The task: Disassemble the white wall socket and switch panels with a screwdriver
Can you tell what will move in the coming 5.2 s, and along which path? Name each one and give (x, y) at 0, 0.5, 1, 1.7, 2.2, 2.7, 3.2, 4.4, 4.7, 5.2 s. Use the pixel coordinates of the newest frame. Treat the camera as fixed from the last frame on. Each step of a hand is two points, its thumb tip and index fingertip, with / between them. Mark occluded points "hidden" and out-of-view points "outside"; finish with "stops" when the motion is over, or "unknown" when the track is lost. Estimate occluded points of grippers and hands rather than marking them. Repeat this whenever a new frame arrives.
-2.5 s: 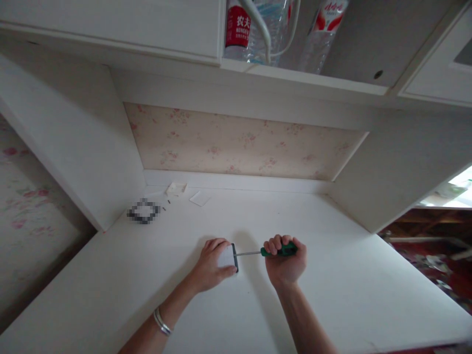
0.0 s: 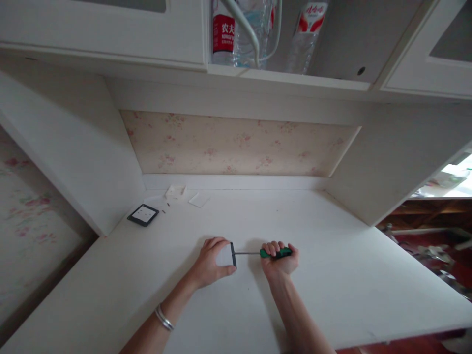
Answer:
green-handled screwdriver: (264, 254) (257, 251) (257, 249) (254, 248) (251, 248) (253, 250) (249, 255) (238, 274) (246, 269) (243, 283)
white switch rocker cover: (227, 255) (228, 255) (206, 240) (191, 223) (181, 214) stops
left hand: (233, 269)/(231, 243) (235, 270)/(232, 243) (214, 244)/(206, 227) (190, 209)/(189, 214) (190, 216)/(189, 211) (219, 270)/(220, 241) (218, 266)/(219, 240) (220, 270)/(220, 245) stops
right hand: (289, 244)/(284, 252) (278, 239)/(273, 246) (282, 233)/(275, 241) (271, 234)/(271, 238) (274, 231)/(267, 234) (274, 242)/(269, 242) (265, 249)/(263, 250) (250, 283)/(245, 277) (254, 279)/(255, 277) (251, 294)/(247, 293)

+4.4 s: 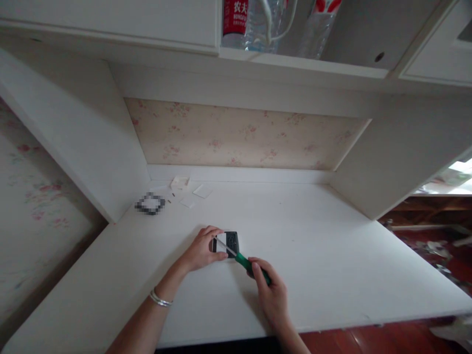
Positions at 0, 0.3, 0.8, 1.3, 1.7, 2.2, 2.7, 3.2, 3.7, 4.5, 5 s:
green-handled screwdriver: (243, 261) (253, 255) (250, 268) (257, 270) (255, 275) (255, 265) (258, 268) (258, 270) (257, 272) (250, 273) (242, 279)
right hand: (255, 269)/(251, 263) (261, 265)/(261, 262) (258, 277)/(255, 276) (264, 276)/(265, 278) (263, 285)/(263, 286) (263, 270)/(262, 270) (267, 269)/(267, 269) (267, 275)/(267, 273) (266, 277)/(265, 277) (258, 286)/(255, 280) (251, 310)/(242, 293)

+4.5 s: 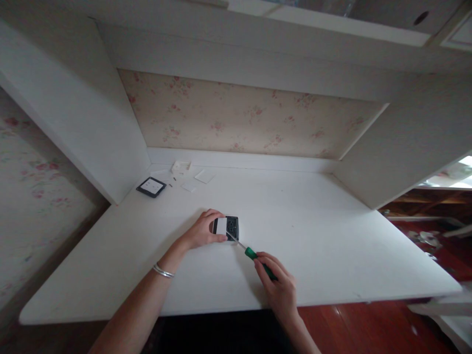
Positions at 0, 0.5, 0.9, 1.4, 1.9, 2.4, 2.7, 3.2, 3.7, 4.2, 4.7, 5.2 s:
green-handled screwdriver: (251, 254) (243, 259) (242, 258) (250, 252) (261, 249) (260, 248) (264, 246) (272, 247) (267, 223) (246, 212) (240, 211) (244, 209)
white switch rocker cover: (222, 226) (222, 226) (221, 226) (222, 226) (207, 198) (208, 188) (207, 182) stops
left hand: (226, 239)/(227, 219) (226, 240)/(227, 219) (225, 239)/(226, 218) (226, 239)/(227, 217) (211, 205)/(207, 191) (213, 192)/(211, 185) (210, 185)/(209, 179) (217, 219)/(218, 203) (225, 244)/(225, 217) stops
right hand: (259, 266)/(256, 260) (251, 286)/(243, 272) (246, 282)/(240, 270) (256, 267)/(252, 259) (266, 260)/(270, 250) (267, 259)/(271, 250) (272, 259)/(276, 250) (292, 252)/(290, 247) (296, 201)/(279, 211) (257, 191)/(250, 201) (246, 191)/(239, 202) (238, 186)/(244, 198)

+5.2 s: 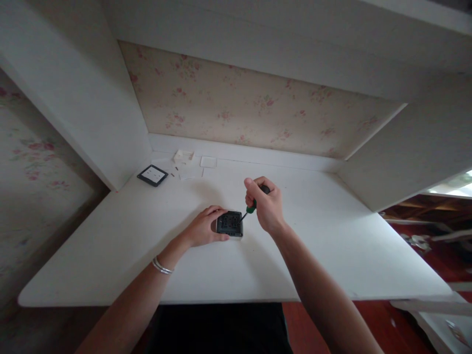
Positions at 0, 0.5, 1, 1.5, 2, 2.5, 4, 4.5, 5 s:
right hand: (249, 181)/(253, 193) (247, 184)/(256, 198) (235, 197)/(246, 196) (259, 203)/(256, 201) (238, 194)/(243, 196) (244, 208)/(237, 200) (246, 201)/(238, 192) (244, 199)/(242, 192) (240, 195)/(244, 190)

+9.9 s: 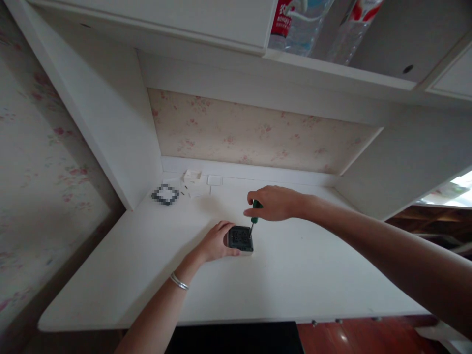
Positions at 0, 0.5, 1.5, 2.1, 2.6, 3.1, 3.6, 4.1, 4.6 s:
green-handled screwdriver: (254, 217) (256, 222) (247, 219) (242, 220) (242, 216) (245, 212) (250, 217) (245, 217) (245, 217)
left hand: (240, 256)/(237, 226) (240, 256)/(238, 226) (240, 256)/(239, 226) (241, 255)/(239, 225) (236, 227)/(234, 210) (251, 209)/(254, 192) (254, 217)/(261, 210) (246, 215)/(249, 204) (247, 216)/(245, 204)
right hand: (254, 213)/(254, 208) (258, 220)/(250, 216) (253, 215)/(249, 215) (247, 217)/(243, 216) (235, 203)/(231, 199) (251, 208)/(247, 188) (247, 260)/(250, 218) (245, 257)/(248, 222) (245, 257)/(247, 222)

